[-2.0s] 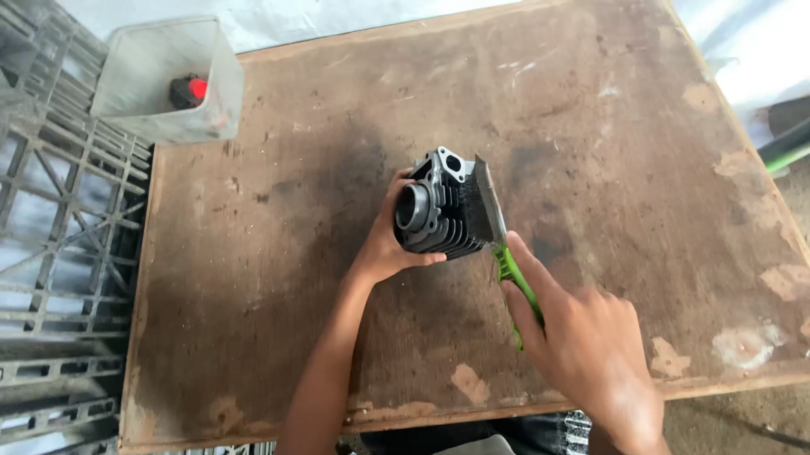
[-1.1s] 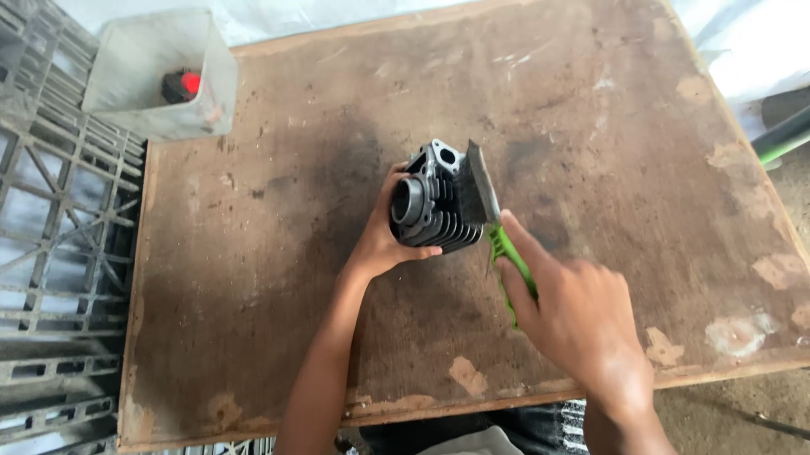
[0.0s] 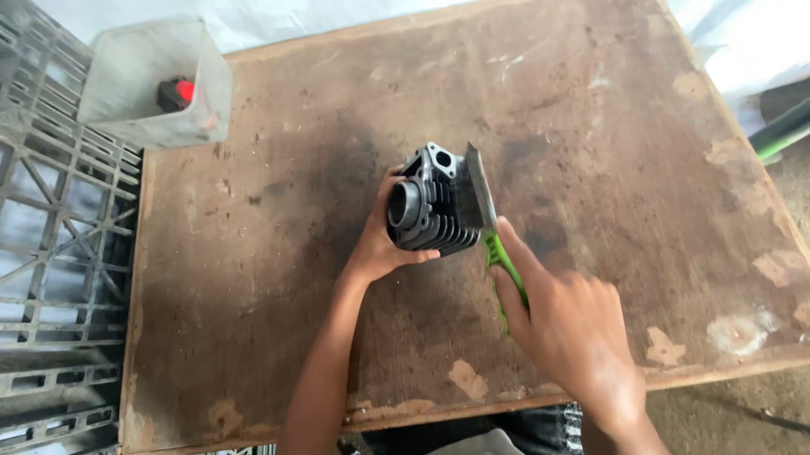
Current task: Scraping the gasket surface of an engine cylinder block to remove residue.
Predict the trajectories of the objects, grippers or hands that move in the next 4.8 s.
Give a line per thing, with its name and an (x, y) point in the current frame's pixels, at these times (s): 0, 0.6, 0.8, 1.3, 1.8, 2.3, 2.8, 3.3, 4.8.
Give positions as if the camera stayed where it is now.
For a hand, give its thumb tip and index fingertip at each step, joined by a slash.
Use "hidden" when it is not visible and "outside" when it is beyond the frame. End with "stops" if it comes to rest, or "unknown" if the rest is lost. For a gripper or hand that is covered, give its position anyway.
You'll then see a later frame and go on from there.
green-handled wire brush: (491, 235) (495, 244) (495, 253) (494, 245) (489, 223) (489, 246) (489, 242) (489, 234) (475, 251)
right hand: (505, 268)/(513, 218) (511, 283)/(517, 229) (508, 300)/(515, 243) (507, 284)/(520, 230) (505, 258)/(513, 207) (504, 290)/(512, 235) (504, 279)/(509, 226) (498, 275)/(506, 219) (485, 292)/(495, 236)

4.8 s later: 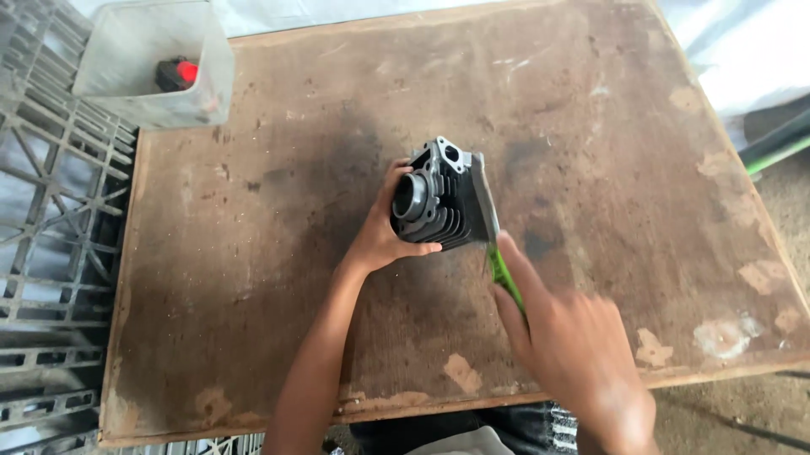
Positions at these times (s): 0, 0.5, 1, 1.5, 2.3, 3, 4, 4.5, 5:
green-handled wire brush: (494, 248) (492, 243) (485, 238) (486, 237) (488, 216) (485, 221) (485, 182) (474, 185) (480, 203)
finned engine cylinder block: (437, 197) (437, 198) (436, 196) (437, 196) (436, 194) (434, 192) (430, 184) (426, 176) (423, 170)
left hand: (437, 249)/(416, 171) (437, 249)/(417, 169) (436, 249)/(415, 168) (436, 249)/(418, 168) (440, 245)/(416, 167) (436, 244)/(412, 166) (435, 236)/(397, 162) (434, 226)/(394, 153) (434, 228)/(394, 152)
right hand: (502, 288)/(513, 234) (503, 282)/(510, 225) (497, 274)/(503, 218) (492, 272)/(499, 221) (498, 251)/(510, 199) (498, 258)/(495, 204) (501, 204)/(493, 169) (487, 211)/(487, 190) (496, 224)/(491, 198)

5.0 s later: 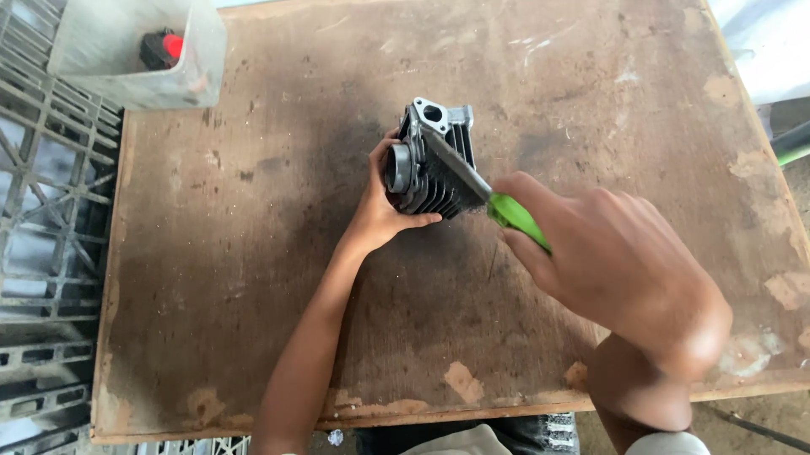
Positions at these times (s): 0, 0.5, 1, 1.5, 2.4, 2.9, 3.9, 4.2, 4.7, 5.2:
green-handled wire brush: (494, 201) (491, 180) (484, 189) (476, 194) (476, 200) (480, 212) (487, 214) (483, 209) (472, 201) (472, 212)
right hand: (511, 224)/(506, 195) (516, 194)/(505, 150) (502, 198)/(508, 191) (489, 207)/(501, 195) (487, 225)/(489, 197) (491, 241)/(494, 211) (513, 247)/(500, 214) (507, 240)/(504, 215) (483, 229)/(494, 205) (486, 235)/(492, 219)

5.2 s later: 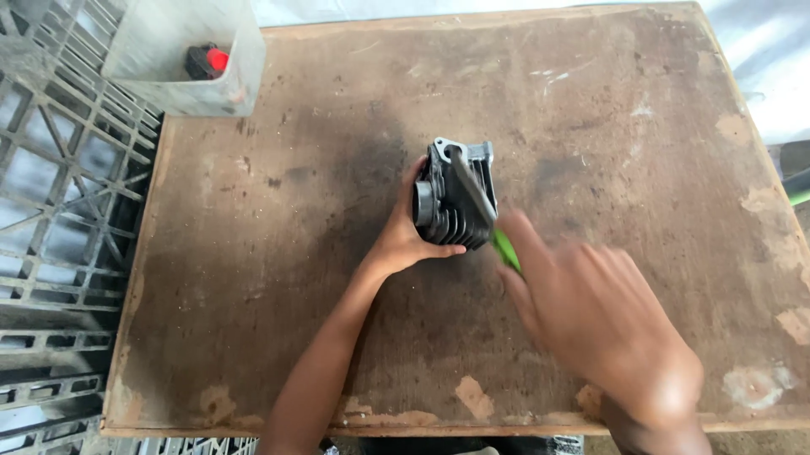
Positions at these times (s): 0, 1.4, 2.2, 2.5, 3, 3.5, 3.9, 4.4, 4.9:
green-handled wire brush: (496, 231) (495, 228) (494, 215) (489, 213) (490, 230) (493, 208) (498, 217) (498, 229) (491, 210)
right hand: (508, 254)/(515, 239) (511, 263)/(514, 232) (509, 244)/(511, 200) (507, 241)/(506, 202) (510, 265)/(502, 224) (511, 237)/(509, 197) (512, 250)/(510, 213) (510, 258)/(506, 213) (510, 238)/(507, 198)

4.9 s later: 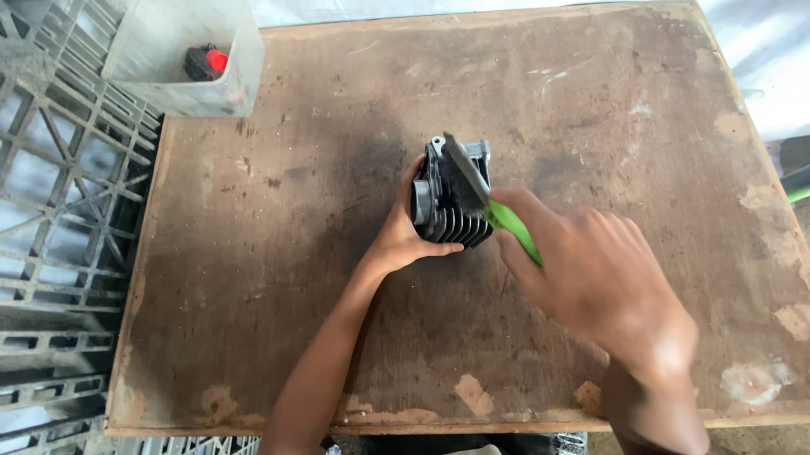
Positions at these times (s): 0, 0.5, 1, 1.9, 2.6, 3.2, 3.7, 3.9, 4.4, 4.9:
green-handled wire brush: (491, 206) (496, 222) (495, 212) (494, 206) (490, 212) (491, 209) (488, 220) (491, 210) (495, 219) (494, 211)
right hand: (510, 234)/(507, 194) (509, 250)/(507, 204) (513, 236)/(507, 197) (514, 227)/(509, 190) (507, 240)/(502, 197) (504, 235)/(510, 191) (502, 254)/(495, 197) (505, 239)/(496, 188) (513, 241)/(520, 212) (514, 236)/(511, 204)

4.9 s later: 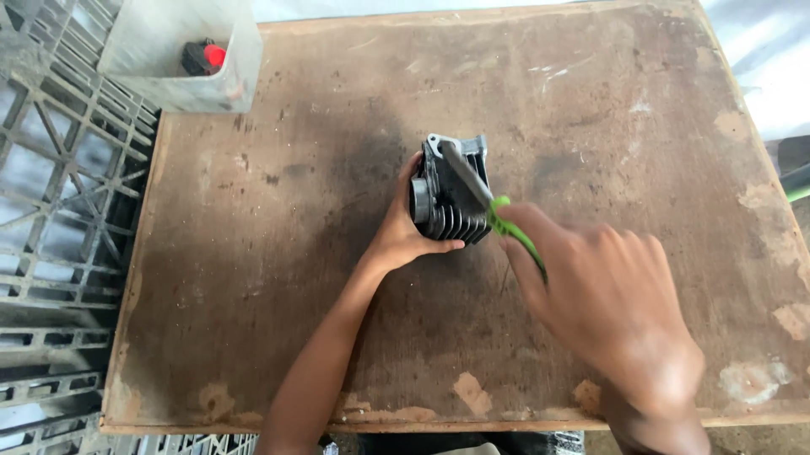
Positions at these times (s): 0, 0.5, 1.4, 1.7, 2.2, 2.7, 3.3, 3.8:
green-handled wire brush: (494, 210) (490, 210) (489, 221) (490, 216) (491, 204) (492, 215) (512, 213) (513, 226)
right hand: (514, 235)/(511, 203) (509, 234)/(509, 216) (511, 244)/(501, 211) (512, 246)/(504, 206) (515, 231)/(503, 196) (519, 248)/(503, 209) (546, 236)/(532, 204) (546, 252)/(532, 225)

